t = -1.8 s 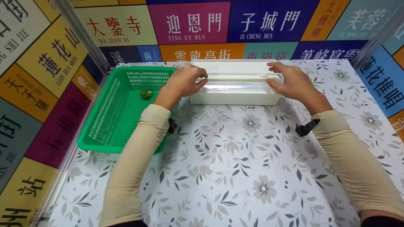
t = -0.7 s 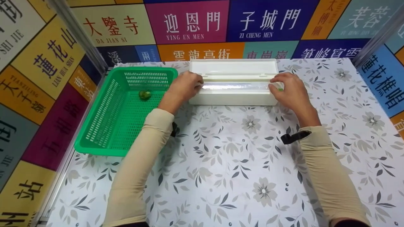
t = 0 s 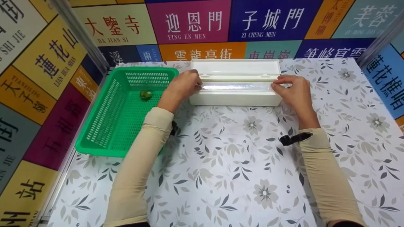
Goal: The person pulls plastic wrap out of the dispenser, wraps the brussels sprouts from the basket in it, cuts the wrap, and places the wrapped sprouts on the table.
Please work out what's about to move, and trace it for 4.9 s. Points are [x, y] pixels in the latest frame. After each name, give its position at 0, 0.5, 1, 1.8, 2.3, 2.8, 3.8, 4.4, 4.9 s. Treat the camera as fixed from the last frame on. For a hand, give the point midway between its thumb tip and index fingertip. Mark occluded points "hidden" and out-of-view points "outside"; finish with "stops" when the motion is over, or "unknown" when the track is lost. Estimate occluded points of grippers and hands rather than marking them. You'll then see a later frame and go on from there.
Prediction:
clear plastic wrap sheet: [237, 86] [237, 85] [238, 84] [238, 83] [238, 82] [239, 81] [239, 79] [239, 76] [240, 75]
left hand: [205, 84] [204, 84] [203, 84] [204, 77] [204, 75] [205, 74] [203, 73] [202, 67] [202, 65]
right hand: [277, 81] [280, 75] [281, 73] [280, 72] [281, 71] [282, 69] [285, 66] [289, 64] [291, 61]

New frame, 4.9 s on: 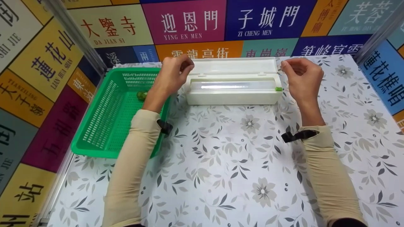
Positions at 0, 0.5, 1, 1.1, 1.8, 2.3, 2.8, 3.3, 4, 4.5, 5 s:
clear plastic wrap sheet: [236, 74] [236, 73] [237, 72] [237, 72] [236, 71] [237, 70] [236, 70] [240, 71] [241, 72] [242, 70] [241, 56]
left hand: [198, 64] [197, 61] [196, 58] [195, 58] [192, 58] [190, 58] [186, 62] [187, 59] [185, 61] [185, 57] [185, 32]
right hand: [287, 59] [290, 56] [293, 53] [293, 53] [298, 49] [305, 47] [311, 45] [323, 50] [326, 53] [330, 42] [328, 16]

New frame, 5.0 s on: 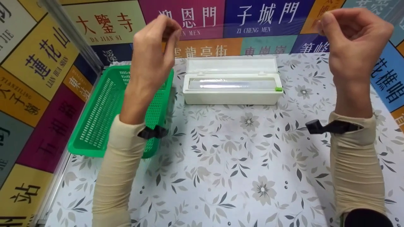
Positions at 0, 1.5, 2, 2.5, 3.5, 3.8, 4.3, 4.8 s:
clear plastic wrap sheet: [241, 54] [241, 65] [234, 100] [233, 118] [231, 125] stops
left hand: [184, 28] [181, 45] [192, 113] [198, 144] [195, 139] [182, 106] [155, 83] [146, 86]
right hand: [329, 12] [331, 48] [287, 113] [275, 141] [273, 151] stops

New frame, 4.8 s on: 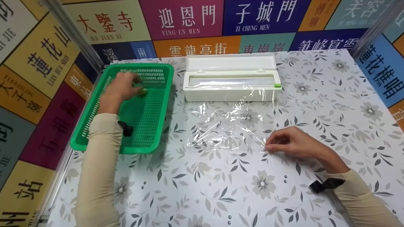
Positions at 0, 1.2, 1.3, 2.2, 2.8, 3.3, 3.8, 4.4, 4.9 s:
brussels sprout: [141, 91] [134, 72] [136, 69] [199, 90] [228, 121] [233, 132] [232, 130] stops
left hand: [147, 83] [140, 72] [141, 67] [203, 89] [233, 120] [238, 130] [238, 126] [231, 141] [220, 132]
right hand: [271, 146] [270, 144] [269, 144] [269, 145] [269, 145] [269, 145] [271, 144] [276, 129] [277, 124]

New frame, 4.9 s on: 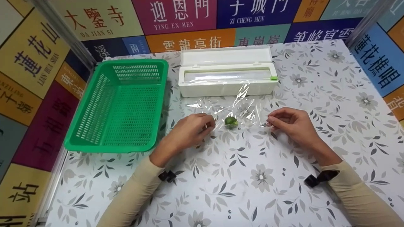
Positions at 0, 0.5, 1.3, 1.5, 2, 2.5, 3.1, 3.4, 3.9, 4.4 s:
brussels sprout: [231, 122] [231, 122] [231, 119] [231, 120] [232, 122] [231, 119] [230, 116] [231, 116] [231, 114] [232, 111]
left hand: [217, 127] [217, 117] [215, 112] [216, 109] [237, 120] [234, 117] [230, 114] [231, 115] [233, 112] [232, 109]
right hand: [274, 117] [274, 111] [271, 112] [271, 113] [275, 101] [237, 118] [236, 116] [237, 113] [238, 111] [239, 109]

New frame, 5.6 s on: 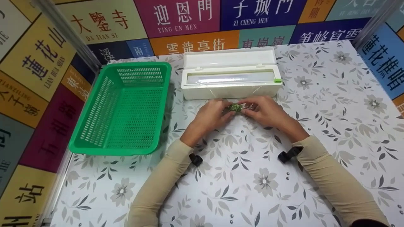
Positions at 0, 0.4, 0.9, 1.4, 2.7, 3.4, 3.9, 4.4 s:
clear plastic wrap sheet: [234, 102] [235, 103] [234, 102] [236, 102] [221, 107] stops
left hand: [237, 107] [237, 105] [233, 103] [238, 102] [253, 93] [279, 85] [285, 83] [279, 78]
right hand: [244, 106] [244, 104] [249, 104] [250, 102] [276, 80] stops

